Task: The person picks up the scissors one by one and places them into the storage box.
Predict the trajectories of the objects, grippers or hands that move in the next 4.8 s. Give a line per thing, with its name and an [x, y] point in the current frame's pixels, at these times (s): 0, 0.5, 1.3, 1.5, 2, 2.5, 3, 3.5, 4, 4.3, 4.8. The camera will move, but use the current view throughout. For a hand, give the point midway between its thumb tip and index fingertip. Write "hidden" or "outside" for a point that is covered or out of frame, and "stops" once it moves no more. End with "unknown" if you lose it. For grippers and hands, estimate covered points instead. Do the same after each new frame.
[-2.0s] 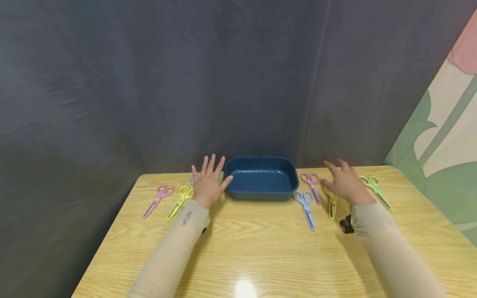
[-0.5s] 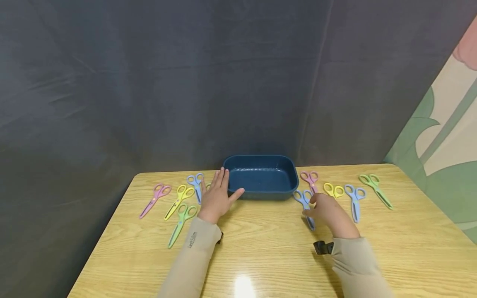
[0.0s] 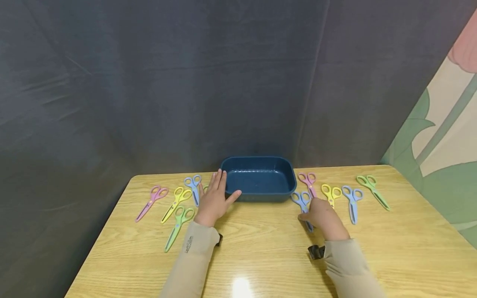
blue scissors: [305, 208] [305, 208] [306, 208] [307, 206] [310, 196] [311, 190] [304, 177] [287, 169] [272, 166] [264, 169] [261, 176]
right hand: [310, 218] [312, 218] [314, 217] [315, 216] [317, 208] [319, 200] [313, 185] [299, 177] [282, 175] [276, 179] [270, 184]

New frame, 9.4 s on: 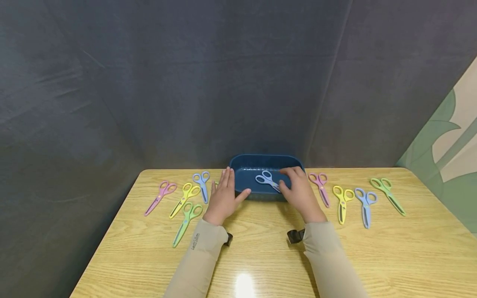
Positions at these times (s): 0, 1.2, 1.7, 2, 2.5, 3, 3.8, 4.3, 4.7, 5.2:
right hand: [285, 177] [320, 175] [326, 185] [327, 190] [329, 198] [328, 196] [327, 196] [329, 195] stops

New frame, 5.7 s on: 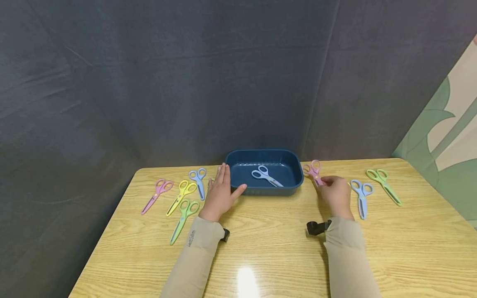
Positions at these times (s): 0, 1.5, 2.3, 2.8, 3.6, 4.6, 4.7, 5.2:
pink scissors: [317, 177] [305, 162] [289, 164] [284, 165] [280, 168] stops
right hand: [326, 183] [315, 168] [300, 169] [295, 170] [291, 171] stops

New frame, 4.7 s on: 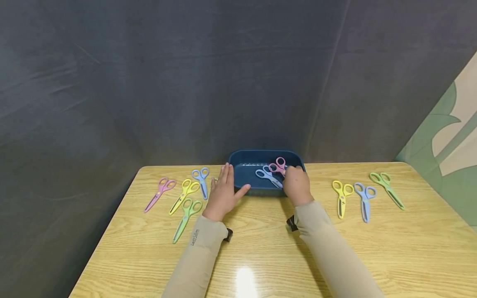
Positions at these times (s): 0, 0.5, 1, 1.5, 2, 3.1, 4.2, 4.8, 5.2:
right hand: [294, 176] [293, 176] [291, 177] [292, 176] [290, 175] [301, 170] [335, 177] [341, 194] [344, 199]

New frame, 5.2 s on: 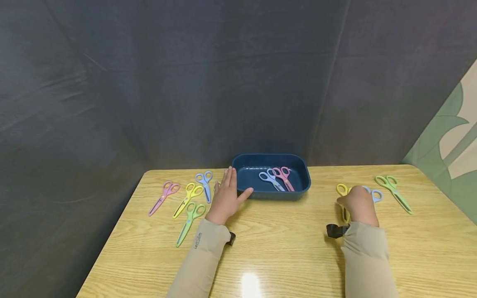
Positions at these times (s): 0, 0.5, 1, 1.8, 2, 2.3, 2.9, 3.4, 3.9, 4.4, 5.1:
yellow scissors: [345, 201] [345, 200] [346, 199] [345, 198] [343, 198] [341, 197] [340, 195] [338, 188] [335, 179] [327, 175] [318, 169]
right hand: [349, 203] [354, 201] [355, 204] [349, 202] [349, 203] [348, 203] [349, 199] [347, 191] [343, 182] [336, 178] [327, 172]

